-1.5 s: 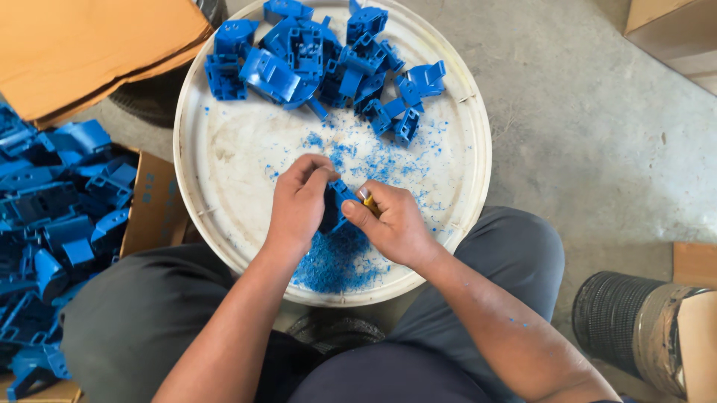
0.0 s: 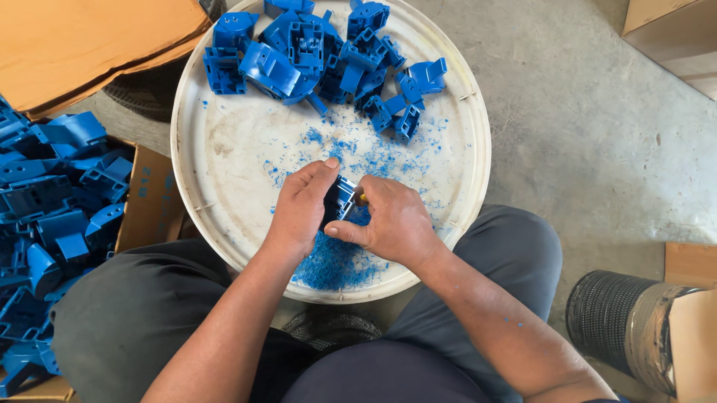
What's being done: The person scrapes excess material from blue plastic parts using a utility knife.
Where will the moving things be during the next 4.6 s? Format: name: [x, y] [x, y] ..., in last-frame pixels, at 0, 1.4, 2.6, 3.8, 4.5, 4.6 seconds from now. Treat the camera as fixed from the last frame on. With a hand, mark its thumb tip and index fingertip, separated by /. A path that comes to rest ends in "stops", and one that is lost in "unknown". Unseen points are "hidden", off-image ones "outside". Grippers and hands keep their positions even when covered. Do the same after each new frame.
blue plastic part: [339, 200] [337, 192] [341, 180] [325, 192] stops
yellow utility knife: [363, 198] [366, 204] [367, 198] [340, 204] stops
left hand: [332, 161]/[335, 188] [326, 157]/[328, 183] [342, 187]/[336, 188] [313, 151]/[309, 182] stops
right hand: [326, 237]/[364, 203] [336, 208]/[366, 213] [337, 206]/[370, 207] [340, 208]/[339, 206] stops

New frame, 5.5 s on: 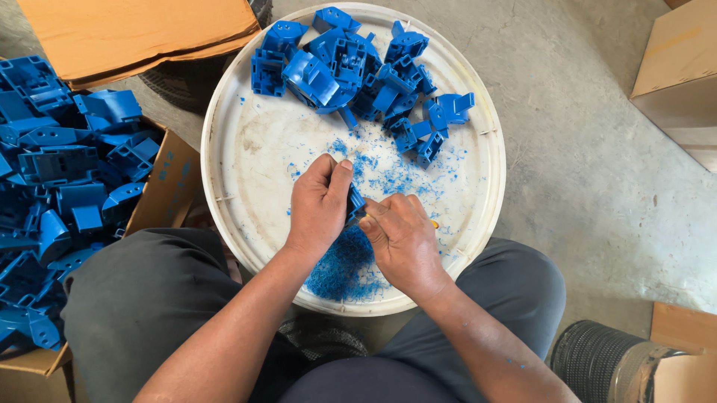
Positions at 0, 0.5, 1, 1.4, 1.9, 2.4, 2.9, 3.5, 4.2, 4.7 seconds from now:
blue plastic part: [353, 203] [354, 205] [352, 205] [357, 210] [356, 214] [358, 217] [358, 214] [354, 210] [355, 210] [356, 201]
yellow utility knife: [375, 215] [377, 207] [390, 208] [382, 213] [378, 216] [377, 221] [370, 223] [374, 225] [372, 232] [381, 220]
left hand: [348, 163]/[338, 192] [349, 161]/[339, 189] [362, 169]/[353, 189] [371, 178]/[357, 197] [370, 178]/[355, 198] [372, 177]/[354, 199] [369, 174]/[353, 196] [363, 170]/[351, 195] [361, 169]/[350, 194] [338, 159]/[337, 187]
right hand: [359, 220]/[364, 202] [380, 206]/[371, 195] [369, 218]/[376, 198] [346, 243]/[378, 219] [340, 262]/[376, 222] [340, 252]/[379, 227] [339, 246]/[376, 232] [340, 247]/[373, 228] [338, 247]/[377, 239] [351, 227]/[378, 234]

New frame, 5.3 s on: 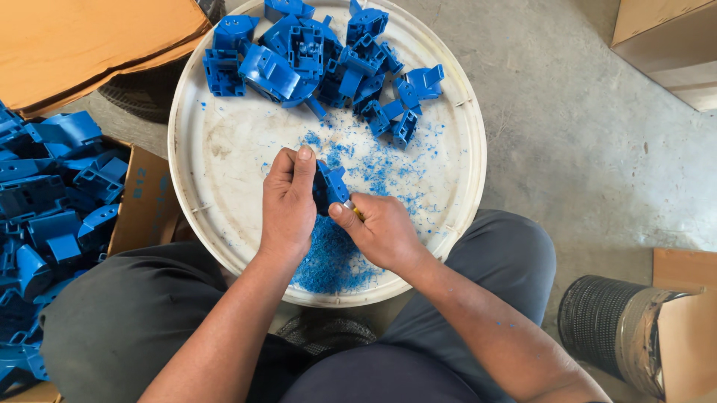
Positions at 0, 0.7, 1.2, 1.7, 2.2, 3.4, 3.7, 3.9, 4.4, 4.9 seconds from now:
blue plastic part: [329, 188] [329, 208] [322, 194] [326, 192] [325, 193] [322, 193] [324, 181] [320, 185] [327, 193] [327, 193]
yellow utility knife: [356, 212] [347, 188] [334, 215] [347, 203] [345, 204] [359, 206] [371, 212] [366, 197] [353, 206] [351, 210]
left hand: [305, 151]/[309, 179] [326, 159]/[322, 185] [309, 147]/[307, 173] [309, 147]/[309, 174] [312, 149]/[311, 176] [314, 150]/[312, 173] [308, 150]/[316, 157] [292, 143]/[307, 169] [295, 146]/[315, 175] [297, 147]/[315, 174]
right hand: [330, 208]/[354, 224] [351, 189]/[359, 192] [338, 210]/[347, 212] [320, 222]/[341, 200] [321, 224]/[342, 201] [330, 223]/[352, 219] [352, 195]/[349, 202] [335, 215]/[347, 203] [324, 224]/[353, 210] [326, 222]/[352, 216]

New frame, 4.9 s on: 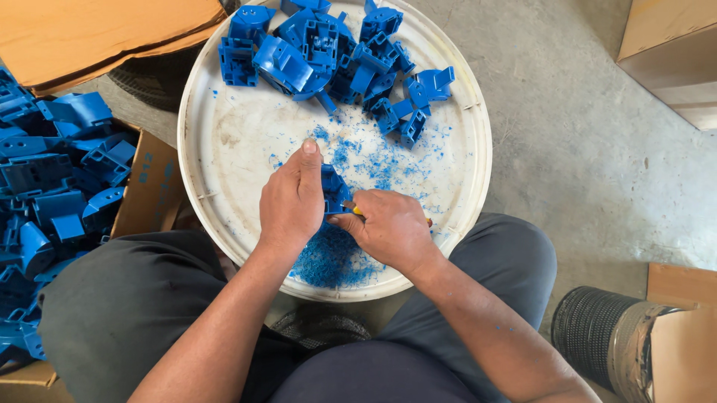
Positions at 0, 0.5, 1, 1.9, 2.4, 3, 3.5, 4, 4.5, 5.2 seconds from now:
blue plastic part: [335, 191] [337, 184] [341, 199] [341, 207] [342, 208] [341, 207] [342, 209] [341, 207] [340, 203] [343, 198]
yellow utility knife: [357, 209] [364, 197] [369, 195] [362, 197] [362, 197] [362, 197] [359, 207] [356, 214] [355, 220] [373, 190]
left hand: [308, 144]/[323, 172] [327, 150]/[319, 144] [336, 167]/[334, 168] [337, 167]/[329, 169] [335, 169]/[326, 176] [333, 169]/[325, 176] [335, 170]/[327, 175] [333, 169]/[326, 176] [329, 165]/[322, 174] [329, 160]/[337, 180]
right hand: [332, 221]/[357, 216] [341, 201]/[355, 209] [349, 201]/[359, 203] [329, 248]/[364, 208] [326, 246]/[365, 208] [327, 243]/[367, 211] [324, 239]/[368, 220] [325, 237]/[368, 226] [326, 231]/[366, 229] [342, 213]/[366, 200]

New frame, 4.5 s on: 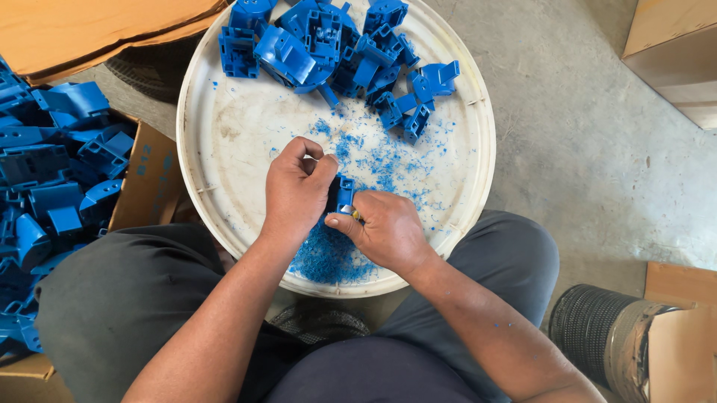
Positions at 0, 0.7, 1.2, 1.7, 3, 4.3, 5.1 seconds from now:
blue plastic part: [342, 196] [345, 190] [343, 191] [342, 193] [344, 185] [334, 174] [343, 182]
yellow utility knife: [356, 213] [375, 183] [374, 182] [371, 187] [366, 186] [367, 185] [365, 193]
left hand: [331, 157]/[324, 166] [331, 152]/[339, 172] [331, 154]/[336, 175] [332, 156]/[338, 179] [329, 151]/[328, 182] [331, 160]/[332, 165] [337, 175]/[335, 167]
right hand: [327, 224]/[367, 222] [344, 206]/[368, 192] [339, 207]/[373, 196] [337, 211]/[373, 200] [335, 203]/[366, 192] [337, 200]/[360, 189] [336, 198]/[365, 204]

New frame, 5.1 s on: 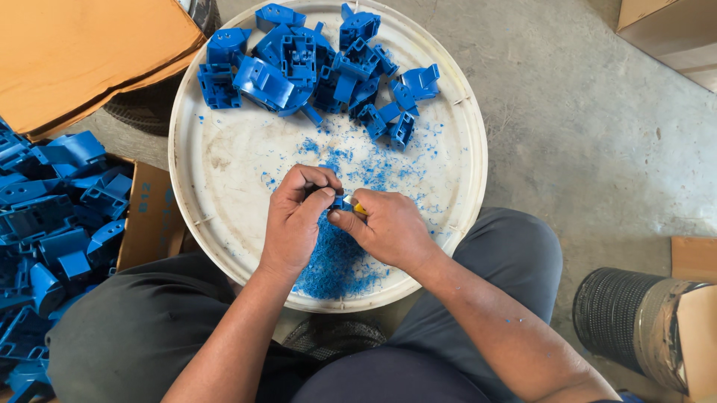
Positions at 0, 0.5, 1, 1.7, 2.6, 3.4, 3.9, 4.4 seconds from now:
blue plastic part: [335, 200] [335, 198] [329, 196] [331, 211] [331, 212] [333, 211] [304, 220] hidden
yellow utility knife: [358, 208] [361, 211] [357, 209] [354, 205] [351, 211] [352, 213] [337, 215] hidden
left hand: [329, 195]/[325, 187] [330, 192]/[325, 189] [325, 177]/[325, 181] [326, 174]/[326, 200] [327, 173]/[325, 200] [326, 171]/[325, 200] [292, 177]/[293, 200] [358, 152]/[357, 177]
right hand: [330, 218]/[361, 219] [332, 214]/[361, 220] [329, 218]/[359, 218] [323, 250]/[352, 209] [322, 248]/[354, 214] [320, 247]/[353, 218] [315, 252]/[339, 216] unknown

